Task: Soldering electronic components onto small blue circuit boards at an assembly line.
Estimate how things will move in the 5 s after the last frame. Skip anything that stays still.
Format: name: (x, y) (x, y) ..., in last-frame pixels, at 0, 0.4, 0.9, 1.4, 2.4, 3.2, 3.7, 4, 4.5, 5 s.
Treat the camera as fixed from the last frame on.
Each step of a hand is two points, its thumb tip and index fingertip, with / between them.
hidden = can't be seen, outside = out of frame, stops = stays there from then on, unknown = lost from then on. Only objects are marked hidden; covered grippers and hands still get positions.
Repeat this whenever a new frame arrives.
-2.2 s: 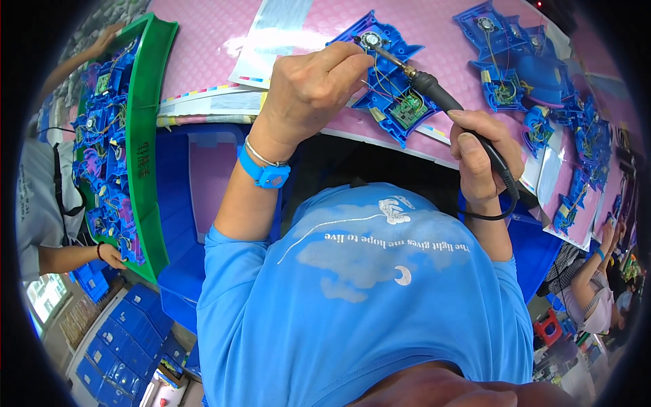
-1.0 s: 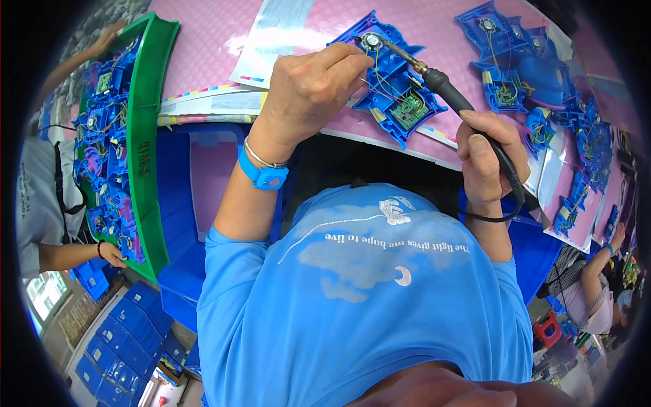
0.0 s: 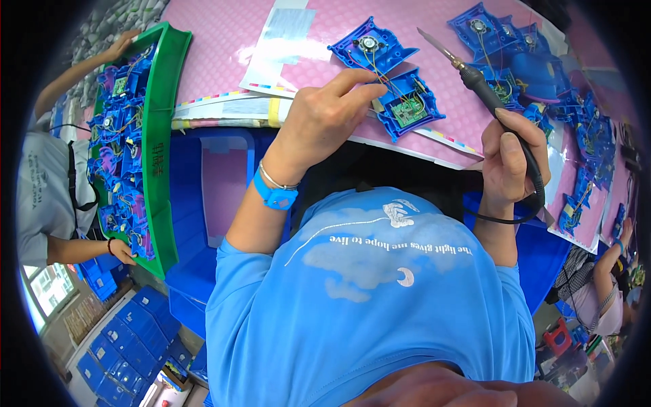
black soldering iron: (483, 91) (503, 94) (506, 113) (553, 120) (467, 79) (470, 116) (458, 119) (456, 119) (459, 115) (446, 111)
blue toy casing with speaker and circuit board: (389, 79) (216, 41) (120, 94) hidden hidden hidden hidden hidden hidden hidden
blue toy casing with speaker and circuit board: (488, 61) (488, 61) (488, 61) (488, 61) (423, 92) (418, 97) stops
left hand: (363, 103)/(381, 90) (195, 76)/(196, 56) (110, 107)/(102, 97) unknown
right hand: (506, 138)/(501, 107) (527, 139)/(522, 114) (519, 155)/(518, 130) (555, 168)/(558, 141) (419, 153)/(454, 97) (485, 164)/(482, 133) (475, 162)/(470, 133) (472, 161)/(467, 133) (481, 160)/(473, 135) (469, 149)/(461, 124)

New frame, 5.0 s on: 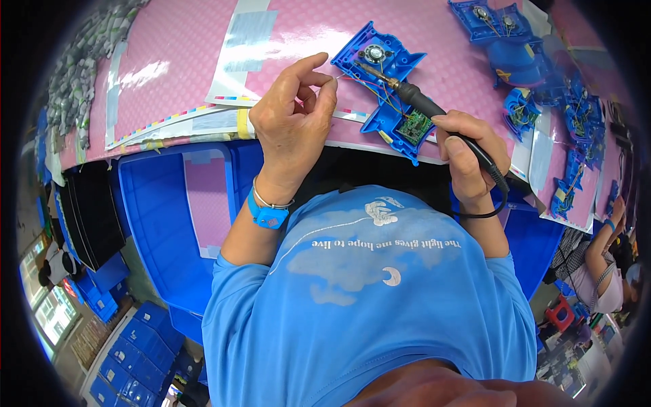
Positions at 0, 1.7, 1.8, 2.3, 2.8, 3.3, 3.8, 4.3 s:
black soldering iron: (422, 104) (425, 104) (428, 105) (438, 106) (442, 110) (437, 108) (441, 108) (451, 109)
thin silver solder wire: (343, 75) (352, 105) (350, 104) (347, 106) (358, 106) (368, 107) stops
left hand: (331, 83)/(325, 57) (346, 88)/(353, 81) (344, 89)/(351, 81) (341, 93)/(352, 80) (353, 95)/(366, 81) (362, 87)/(370, 75) stops
right hand: (450, 143)/(440, 117) (452, 146)/(442, 116) (456, 150)/(446, 119) (463, 152)/(453, 127) (469, 155)/(458, 130) (464, 150)/(454, 127) (467, 151)/(457, 127) (478, 156)/(468, 127)

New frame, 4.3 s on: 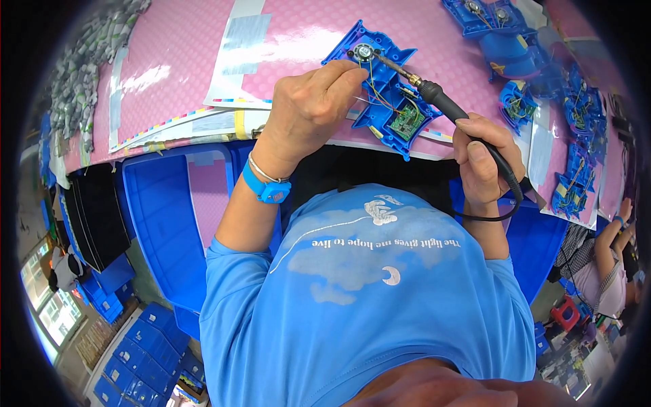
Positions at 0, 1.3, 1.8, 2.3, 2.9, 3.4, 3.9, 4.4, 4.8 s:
black soldering iron: (444, 103) (547, 112) (562, 120) (552, 58) (510, 50) (555, 61) (493, 21) (445, 77) (423, 98)
blue toy casing with speaker and circuit board: (382, 89) (382, 89) (259, 35) (200, 53) stops
blue toy casing with speaker and circuit board: (494, 38) (494, 38) (494, 38) (496, 36) (415, 47) (402, 46) (377, 59) (363, 82) (349, 89)
blue toy casing with speaker and circuit board: (518, 30) hidden hidden hidden (458, 32) (432, 29) stops
thin silver solder wire: (361, 100) hidden hidden hidden hidden hidden hidden (314, 85) (292, 72)
left hand: (351, 86)/(360, 74) (234, 82)/(237, 72) (307, 45)/(318, 37) (433, 38)/(456, 33) (356, 48)/(365, 45) (342, 66)/(353, 61) (333, 76)/(344, 72) (321, 104)/(319, 86) (292, 89)/(282, 59)
right hand: (472, 149)/(461, 121) (553, 157)/(556, 133) (558, 161)/(563, 138) (527, 76)/(545, 47) (460, 106)/(498, 66) (498, 84)/(523, 56) (441, 74)/(472, 41) (412, 140)/(428, 121) (420, 159)/(423, 137)

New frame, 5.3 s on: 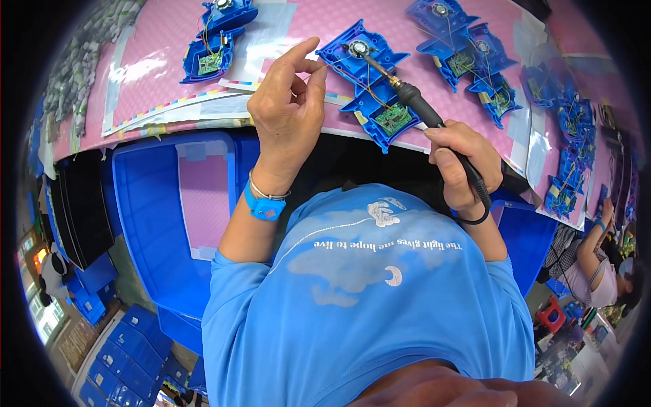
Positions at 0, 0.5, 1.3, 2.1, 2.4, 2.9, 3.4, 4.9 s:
black soldering iron: (420, 106) (411, 103) (401, 96) (404, 94) (415, 99) (414, 99) (405, 95) (423, 99)
thin silver solder wire: (333, 62) (335, 64) (325, 63) (318, 107) (325, 108) (336, 111) (333, 108) hidden
left hand: (324, 69)/(316, 40) (326, 69)/(319, 41) (317, 72)/(308, 43) (313, 85)/(324, 64) (323, 82)/(334, 72) (334, 76)/(330, 75) (332, 77)/(331, 73) (340, 85)/(347, 76)
right hand: (440, 152)/(432, 129) (432, 146)/(423, 125) (425, 136)/(416, 114) (430, 138)/(420, 116) (437, 144)/(430, 124) (433, 143)/(429, 124) (430, 138)/(421, 115) (447, 145)/(439, 120)

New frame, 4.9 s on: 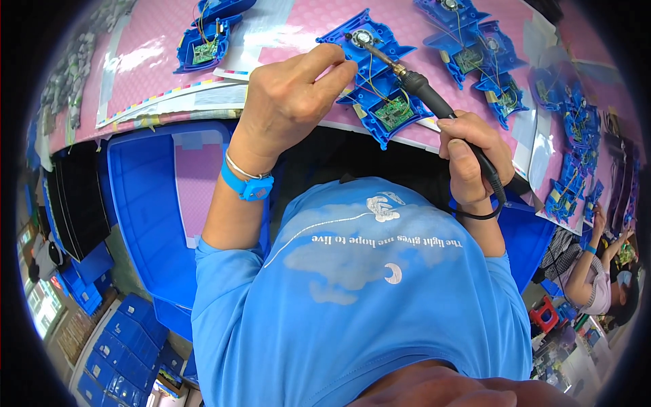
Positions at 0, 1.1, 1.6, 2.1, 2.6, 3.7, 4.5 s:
black soldering iron: (427, 95) (429, 94) (431, 95) (467, 94) (423, 96) (435, 99) (451, 99)
thin silver solder wire: hidden hidden hidden (331, 112) hidden (347, 89) (329, 100)
left hand: (340, 76)/(348, 67) (345, 73)/(349, 64) (342, 74)/(349, 62) (335, 89)/(344, 78) (343, 72)/(351, 62) (349, 72)/(349, 62) (328, 102)/(343, 92)
right hand: (450, 144)/(444, 118) (453, 146)/(445, 115) (456, 145)/(447, 117) (487, 147)/(479, 120) (444, 139)/(438, 119) (455, 145)/(450, 125) (469, 146)/(464, 125)

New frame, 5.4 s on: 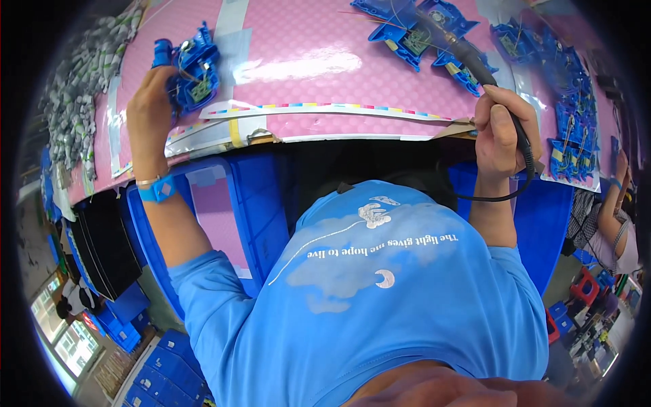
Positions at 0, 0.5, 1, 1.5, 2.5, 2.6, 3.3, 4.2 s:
black soldering iron: (472, 61) (479, 50) (406, 34) (405, 52) (382, 85) (380, 87) (371, 87) (368, 77)
blue toy casing with speaker and circuit board: (399, 20) (400, 22) (351, 61) (339, 67) (334, 81) stops
left hand: (162, 85)/(175, 68) (361, 27)/(374, 22) (304, 87)/(313, 77) (314, 98)/(316, 91) (287, 77)/(279, 63) (289, 78)/(279, 64) (294, 79)/(283, 62) (278, 81)/(265, 65)
right hand: (496, 106)/(489, 84) (504, 96)/(497, 73) (398, 97)/(401, 53) (400, 109)/(388, 89) (417, 129)/(404, 107) (416, 132)/(403, 109) (404, 128)/(393, 106) (411, 109)/(394, 92)

